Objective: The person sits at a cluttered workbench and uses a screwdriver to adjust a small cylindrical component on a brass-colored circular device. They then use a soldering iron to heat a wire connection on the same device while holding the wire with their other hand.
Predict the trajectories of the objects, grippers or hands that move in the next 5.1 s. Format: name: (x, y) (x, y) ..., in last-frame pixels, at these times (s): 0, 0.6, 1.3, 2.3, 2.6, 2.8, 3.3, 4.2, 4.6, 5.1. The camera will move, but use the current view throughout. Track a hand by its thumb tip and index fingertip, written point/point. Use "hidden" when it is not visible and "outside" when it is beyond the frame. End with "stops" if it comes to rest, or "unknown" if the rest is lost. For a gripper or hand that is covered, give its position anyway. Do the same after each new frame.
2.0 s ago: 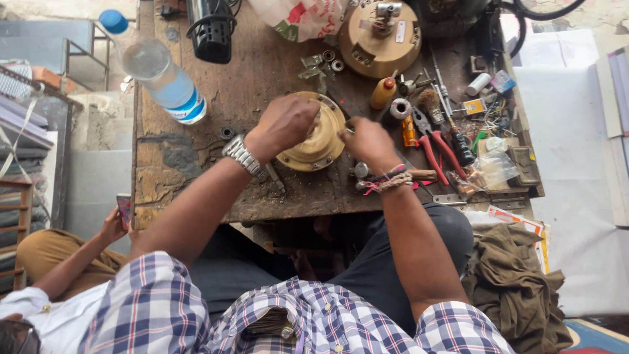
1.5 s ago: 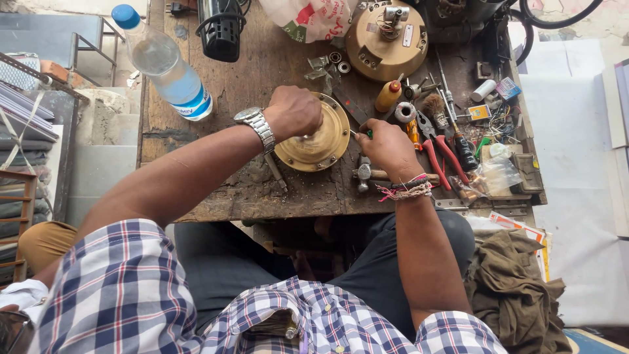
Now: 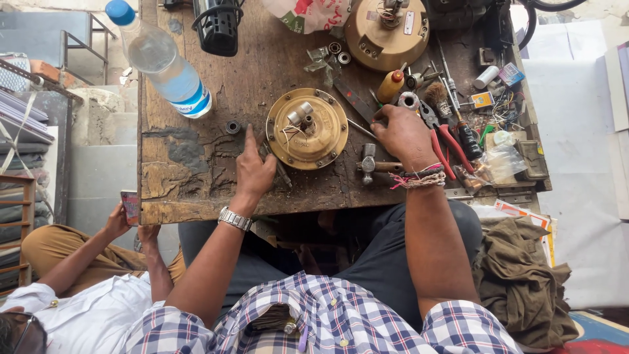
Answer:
left hand: (268, 151)/(244, 118) (294, 119)/(278, 113) (273, 139)/(273, 139) (262, 172)/(264, 158) (289, 199)/(291, 185) (301, 197)/(308, 188) (294, 203)/(303, 197) (300, 198)/(305, 197) (298, 198)/(304, 199) (311, 228)/(321, 224)
right hand: (371, 125)/(376, 117) (343, 133)/(347, 125) (342, 140)/(346, 130) (400, 168)/(407, 155) (421, 310)/(425, 309) outside outside outside outside outside

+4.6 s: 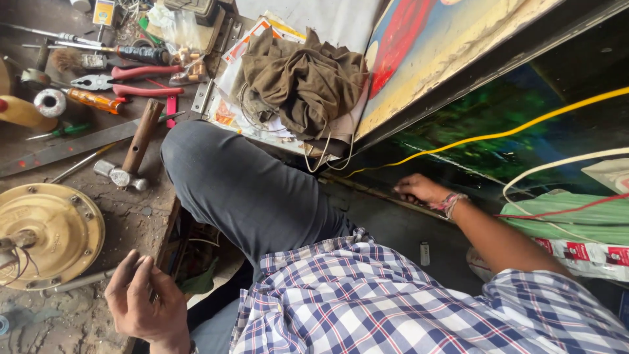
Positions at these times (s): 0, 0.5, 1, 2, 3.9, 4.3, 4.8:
black test probe with yellow-taped lead: hidden (371, 185) (239, 167) (106, 179) (63, 246) (121, 225) (88, 136)
black test probe with thin black lead: hidden hidden hidden (104, 193) (64, 248) (107, 250) (96, 304)
left hand: (147, 265)/(149, 260) (179, 266)/(176, 255) (216, 153)/(254, 128) (165, 199)/(173, 169) (94, 223)/(101, 210) (133, 227)/(134, 209) (115, 303)/(118, 285)
right hand: (385, 186)/(386, 194) (389, 185)/(380, 197) (361, 264)/(345, 264) (253, 220)/(246, 217) unknown

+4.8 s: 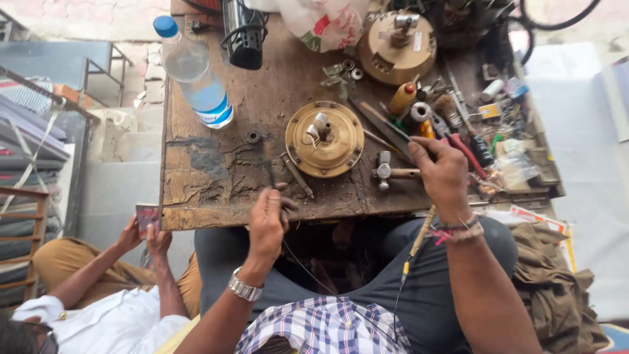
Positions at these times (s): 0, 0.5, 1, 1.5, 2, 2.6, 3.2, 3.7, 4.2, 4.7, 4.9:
black test probe with yellow-taped lead: (401, 134) (360, 158) (347, 169) (344, 170) (344, 171) (375, 143) (365, 146) (365, 148) (366, 148) (372, 138) (368, 143)
black test probe with thin black lead: (270, 177) (297, 179) (299, 179) (294, 178) (285, 173) stops
left hand: (275, 191)/(285, 185) (293, 196)/(299, 199) (296, 196)/(301, 198) (291, 192)/(298, 195) (284, 185)/(290, 188) (286, 184)/(290, 188) (286, 185)/(291, 189) stops
right hand: (413, 138)/(413, 136) (377, 172)/(381, 162) (365, 180)/(367, 171) (360, 181)/(364, 173) (360, 181)/(364, 173) (383, 159)/(387, 153) (379, 159)/(382, 153) (380, 161)/(383, 154) (381, 162)/(383, 155) (385, 156)/(389, 149) (382, 158)/(386, 151)

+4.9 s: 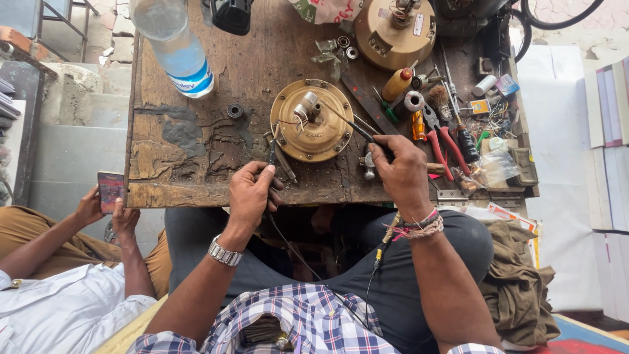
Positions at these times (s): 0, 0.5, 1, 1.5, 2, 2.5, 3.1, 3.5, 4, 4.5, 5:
black test probe with yellow-taped lead: (357, 129) (356, 134) (356, 134) (356, 135) (356, 136) (356, 135) (341, 147) (336, 153) (337, 153) (342, 149) (345, 151)
black test probe with thin black lead: (272, 153) (277, 158) (288, 162) (285, 169) (287, 171) (287, 170) (281, 157) (279, 153) stops
left hand: (271, 166)/(277, 169) (275, 171)/(281, 173) (285, 177)/(290, 180) (282, 184)/(287, 183) (284, 186)/(288, 187) (284, 185)/(288, 187) (280, 172)/(285, 173) (279, 166)/(283, 169) stops
right hand: (370, 146)/(374, 138) (371, 149)/(377, 142) (370, 149)/(375, 143) (370, 150)/(375, 143) (369, 151)/(374, 144) (370, 153)/(374, 145) (358, 160)/(361, 153) (352, 165)/(355, 157) (353, 165)/(357, 157) (359, 163)/(362, 155) (361, 163)/(365, 157)

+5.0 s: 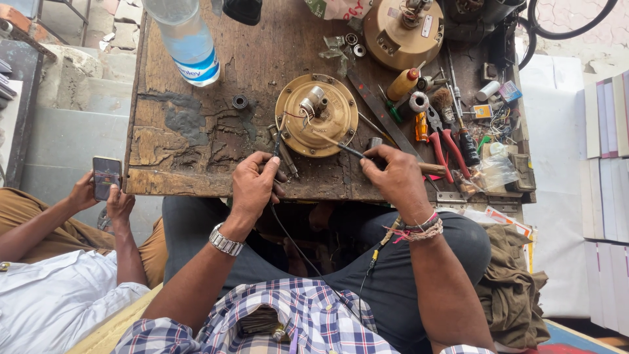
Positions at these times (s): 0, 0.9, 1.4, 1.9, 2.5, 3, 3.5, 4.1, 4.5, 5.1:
black test probe with yellow-taped lead: (347, 148) (348, 160) (347, 161) (347, 163) (368, 130) (354, 135) (361, 130) (360, 137) (360, 133) (357, 133)
black test probe with thin black lead: (277, 145) (276, 145) (276, 146) (275, 146) (274, 147) (275, 146) (276, 146) (275, 146) (276, 150) (298, 176)
left hand: (277, 159)/(281, 162) (276, 158)/(280, 162) (276, 159)/(280, 163) (275, 158)/(280, 163) (275, 160)/(279, 164) (274, 161)/(279, 164) (275, 160)/(280, 164) (274, 159)/(279, 164) (276, 166)/(281, 170) (293, 191)/(295, 195)
right hand: (363, 161)/(367, 155) (363, 168)/(368, 161) (362, 170)/(367, 165) (363, 172)/(367, 167) (372, 146)/(376, 142) (365, 147)/(367, 143) (372, 145)/(376, 139) (373, 147)/(377, 142) (368, 147)/(371, 141) (367, 147)/(371, 141)

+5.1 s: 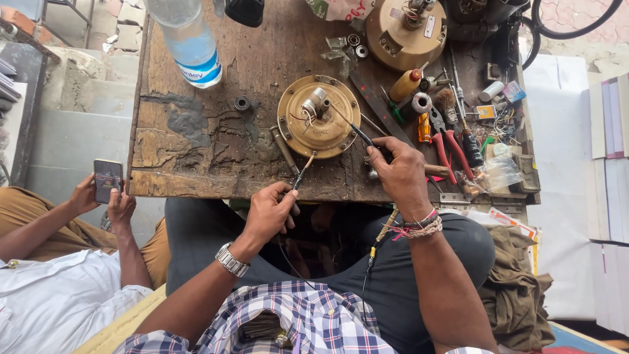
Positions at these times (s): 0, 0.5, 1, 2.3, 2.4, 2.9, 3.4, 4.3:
black test probe with yellow-taped lead: (360, 134) (360, 132) (359, 133) (359, 132) (360, 133) (359, 133) (355, 136) (348, 155)
black test probe with thin black lead: (300, 177) (300, 179) (300, 178) (288, 152) (287, 150) (278, 147) stops
left hand: (295, 192)/(297, 197) (294, 193)/(296, 198) (294, 192)/(295, 198) (285, 167)/(290, 167) (285, 164)/(290, 164) (278, 161)/(283, 163) stops
right hand: (370, 148)/(373, 142) (370, 148)/(373, 143) (371, 149)/(373, 143) (369, 149)/(371, 144) (369, 149)/(371, 144) (368, 150)/(370, 143) (367, 152)/(369, 146) (363, 164)/(364, 158)

